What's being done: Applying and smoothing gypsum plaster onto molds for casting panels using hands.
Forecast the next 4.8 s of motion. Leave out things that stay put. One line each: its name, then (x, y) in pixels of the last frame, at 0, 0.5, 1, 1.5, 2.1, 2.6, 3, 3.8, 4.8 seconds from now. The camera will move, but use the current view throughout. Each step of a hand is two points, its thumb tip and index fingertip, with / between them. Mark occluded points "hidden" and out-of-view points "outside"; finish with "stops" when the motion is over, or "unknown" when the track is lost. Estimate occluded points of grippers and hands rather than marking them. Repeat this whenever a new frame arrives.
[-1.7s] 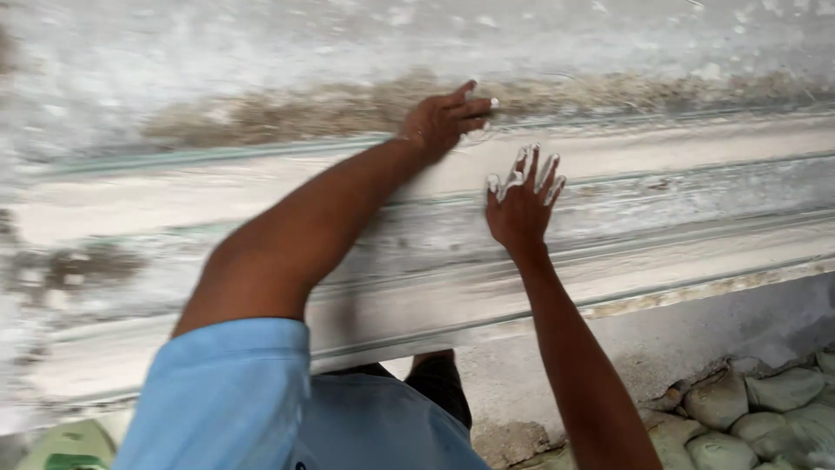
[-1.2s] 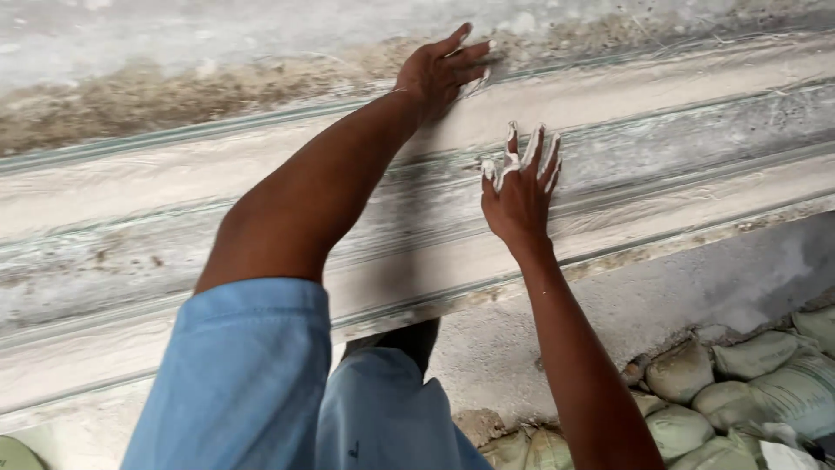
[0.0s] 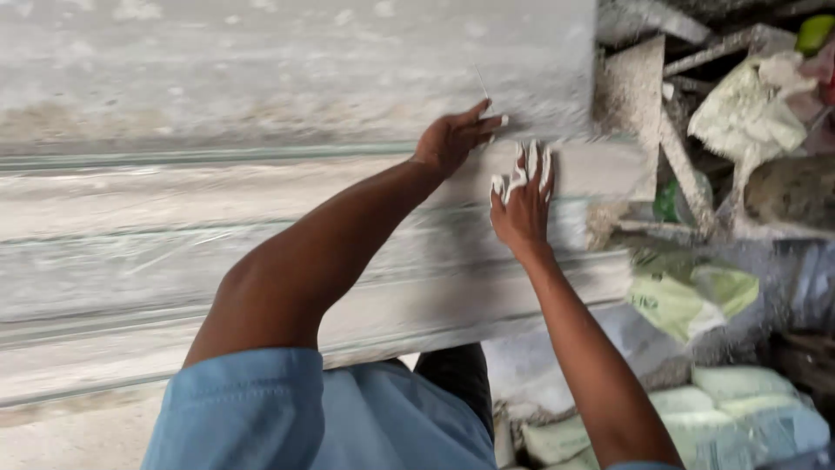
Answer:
left hand: (455, 139)/(478, 132) (593, 143)/(627, 109) (523, 160)/(519, 160) (416, 196)/(417, 166) (643, 155)/(636, 136) (677, 71)/(676, 77) (650, 81)/(648, 90) (670, 96)/(654, 89) (600, 112)/(593, 115)
right hand: (492, 177)/(516, 145) (625, 177)/(650, 145) (566, 143)/(570, 125) (477, 180)/(479, 147) (680, 81)/(680, 70) (694, 63)/(691, 49) (673, 79)/(659, 55) (640, 59)/(637, 38) (587, 74)/(551, 50)

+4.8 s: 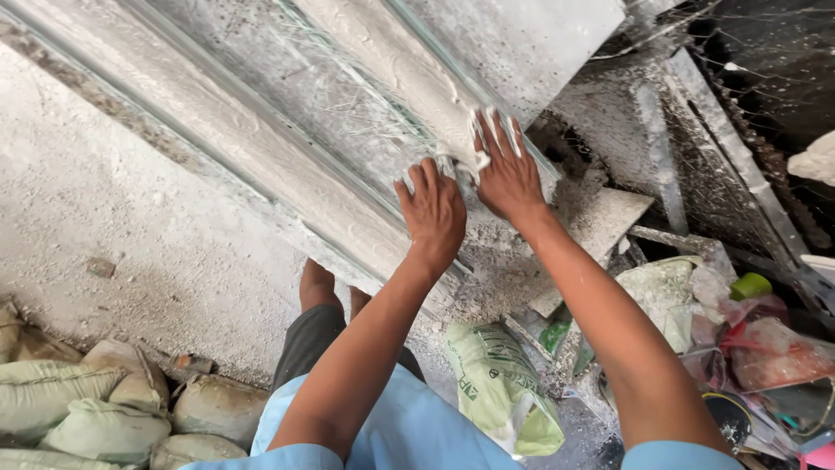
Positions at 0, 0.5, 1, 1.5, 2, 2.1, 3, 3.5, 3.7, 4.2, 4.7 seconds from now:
left hand: (445, 191)/(442, 191) (390, 91)/(378, 92) outside outside outside outside unknown
right hand: (474, 174)/(480, 132) (413, 57)/outside outside outside outside outside unknown

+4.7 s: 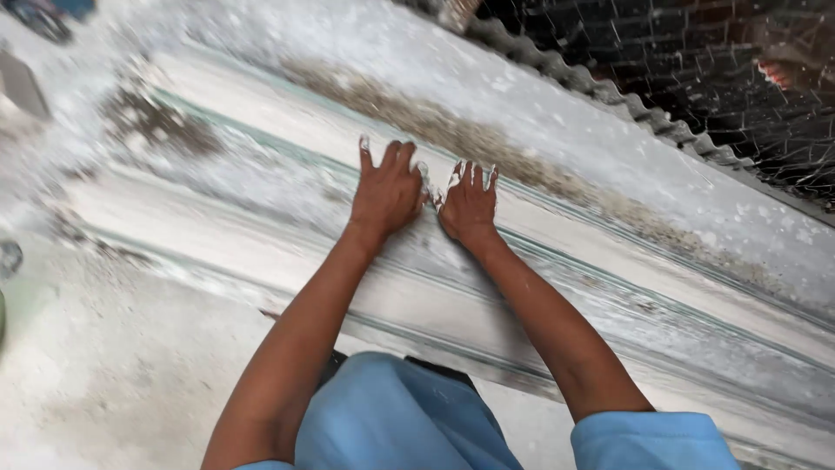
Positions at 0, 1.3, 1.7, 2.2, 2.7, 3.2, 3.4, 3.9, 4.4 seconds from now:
left hand: (425, 195)/(414, 176) outside outside outside outside outside outside outside outside
right hand: (439, 201)/(460, 169) outside outside outside outside outside outside (802, 378)/(813, 351) (541, 280)/(536, 241)

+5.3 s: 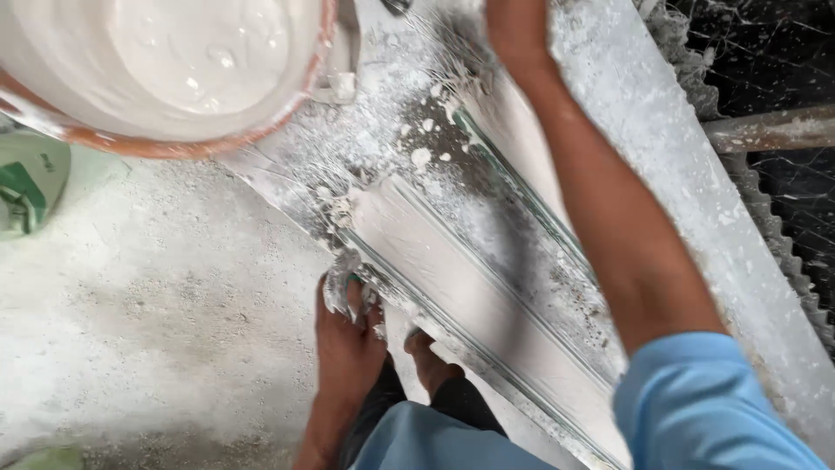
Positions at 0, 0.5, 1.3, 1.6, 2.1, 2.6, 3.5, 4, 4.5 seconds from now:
left hand: (371, 313)/(367, 273) (371, 278)/(358, 237) (385, 252)/(372, 210) (393, 250)/(378, 222) (382, 245)/(369, 210) (329, 260)/(327, 225) (616, 293)/(621, 251) outside (764, 442)/(758, 436)
right hand: (495, 16)/(508, 8) (563, 103)/(570, 98) (444, 106)/(468, 106) (567, 274)/(581, 265) (542, 220)/(541, 179) outside (774, 311)/(744, 267) (752, 442)/(769, 425) outside/(775, 464)

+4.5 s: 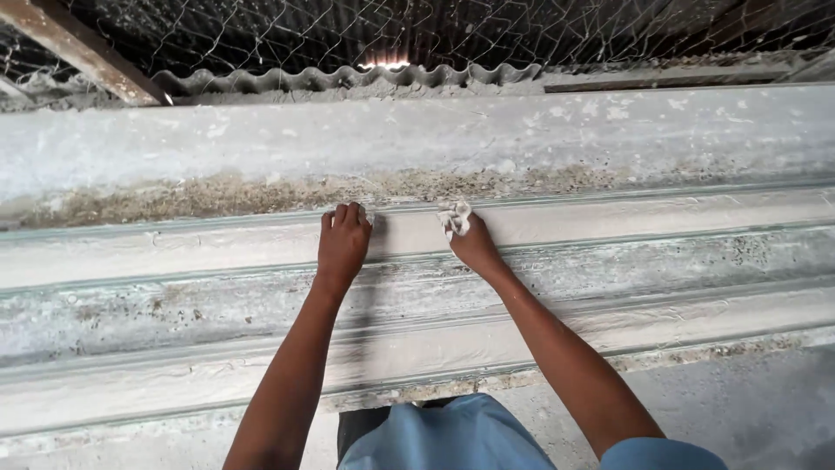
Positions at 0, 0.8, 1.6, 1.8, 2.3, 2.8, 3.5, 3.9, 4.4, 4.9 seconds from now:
yellow-green string loop: hidden hidden hidden outside outside outside (181, 299) outside outside outside
yellow-green string loop: hidden hidden hidden outside outside outside (158, 350) outside outside outside
left hand: (366, 229)/(362, 227) (397, 248)/(380, 244) (361, 248)/(324, 211) (369, 250)/(333, 214) (380, 252)/(346, 216) (382, 253)/(350, 218) (150, 371)/(157, 361) outside outside outside
right hand: (444, 226)/(443, 219) (471, 225)/(474, 193) outside outside outside outside (214, 332)/(206, 323) (5, 410)/outside outside outside

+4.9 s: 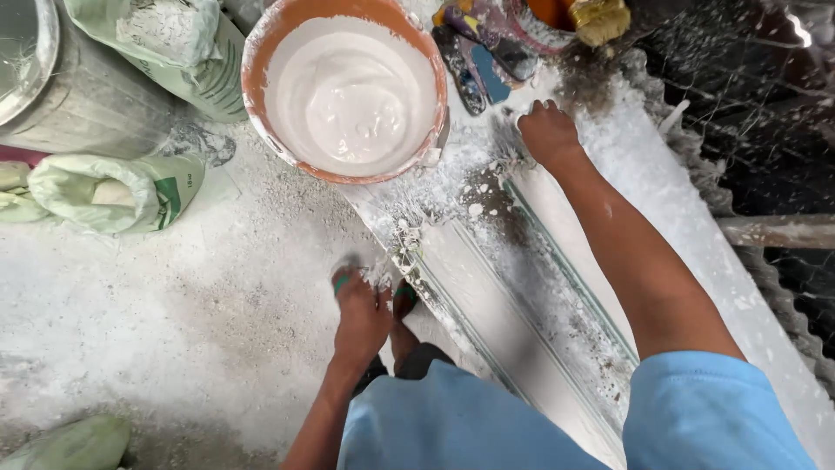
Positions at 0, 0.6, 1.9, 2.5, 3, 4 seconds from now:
yellow-green string loop: (508, 125) (515, 157) stops
yellow-green string loop: (377, 272) (410, 238) (417, 235) (421, 240) (409, 220) (409, 224)
left hand: (387, 291)/(376, 280) (402, 237)/(404, 233) (406, 227)/(400, 219) (404, 237)/(398, 232) (419, 268)/(414, 259) (414, 280)/(412, 265)
right hand: (533, 135)/(532, 134) (427, 249)/(430, 240) (443, 260)/(449, 246) (445, 272)/(452, 274) (445, 270)/(454, 270) (447, 286)/(453, 283)

